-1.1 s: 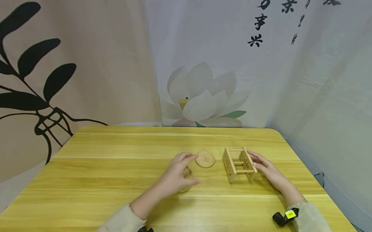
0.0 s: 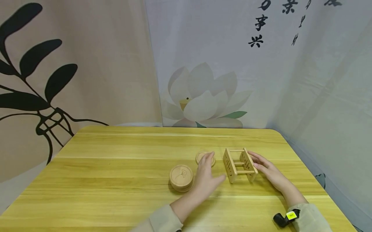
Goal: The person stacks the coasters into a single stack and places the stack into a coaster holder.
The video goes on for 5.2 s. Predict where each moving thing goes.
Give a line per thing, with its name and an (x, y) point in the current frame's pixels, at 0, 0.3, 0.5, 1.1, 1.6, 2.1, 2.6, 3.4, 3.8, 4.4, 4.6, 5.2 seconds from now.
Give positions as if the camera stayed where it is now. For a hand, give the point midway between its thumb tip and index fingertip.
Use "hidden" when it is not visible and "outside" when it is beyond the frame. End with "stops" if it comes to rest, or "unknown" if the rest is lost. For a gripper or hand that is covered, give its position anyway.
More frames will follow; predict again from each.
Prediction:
round wooden coaster: (205, 159) (205, 159) (205, 159) (205, 159) (208, 158) (208, 158) (209, 159) (211, 157) (213, 154) (218, 150) (221, 149) (222, 151)
left hand: (216, 162) (214, 161) (213, 159) (209, 155) (206, 155) (205, 156) (206, 156) (209, 154) (212, 151) (218, 146) (221, 146) (221, 148)

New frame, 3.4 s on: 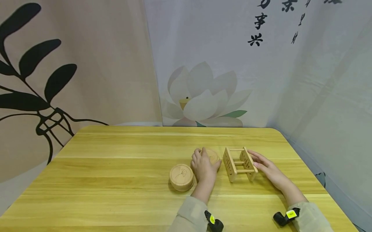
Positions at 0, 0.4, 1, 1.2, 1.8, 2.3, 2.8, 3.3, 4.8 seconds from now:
round wooden coaster: (211, 157) (213, 154) (218, 150) (220, 148) (222, 150) (217, 153) (210, 157) (204, 160) (182, 167)
left hand: (209, 153) (212, 151) (218, 146) (220, 145) (221, 147) (217, 151) (212, 155) (206, 158) (184, 167)

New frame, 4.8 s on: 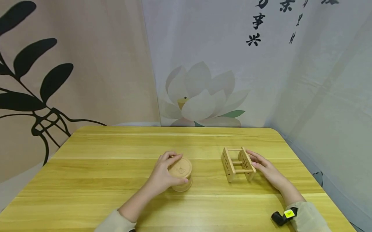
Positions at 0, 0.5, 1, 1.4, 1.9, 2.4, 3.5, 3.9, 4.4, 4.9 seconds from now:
left hand: (182, 167) (180, 170) (180, 171) (180, 172) (180, 173) (181, 173) (170, 168) (168, 171) stops

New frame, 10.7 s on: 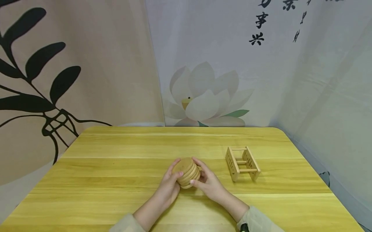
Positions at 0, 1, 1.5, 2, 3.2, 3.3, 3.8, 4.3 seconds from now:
round wooden coaster: (183, 168) (190, 168) (191, 170) (189, 171) hidden hidden hidden hidden
stack of round wooden coasters: (187, 173) (196, 170) (197, 173) (196, 174) (196, 177) stops
left hand: (179, 165) (187, 167) (188, 170) (189, 170) (191, 174) stops
right hand: (188, 168) (190, 168) (190, 171) (189, 172) (188, 177) (188, 177) (188, 178) (194, 178)

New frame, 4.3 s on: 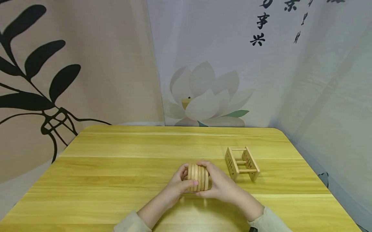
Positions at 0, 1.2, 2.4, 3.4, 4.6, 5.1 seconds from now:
stack of round wooden coasters: (198, 178) (201, 175) (207, 166) (220, 157) (237, 150) (242, 150)
left hand: (193, 174) (195, 169) (202, 161) (214, 152) (233, 144) (237, 145)
right hand: (193, 178) (198, 177) (204, 168) (216, 158) (234, 150) (238, 150)

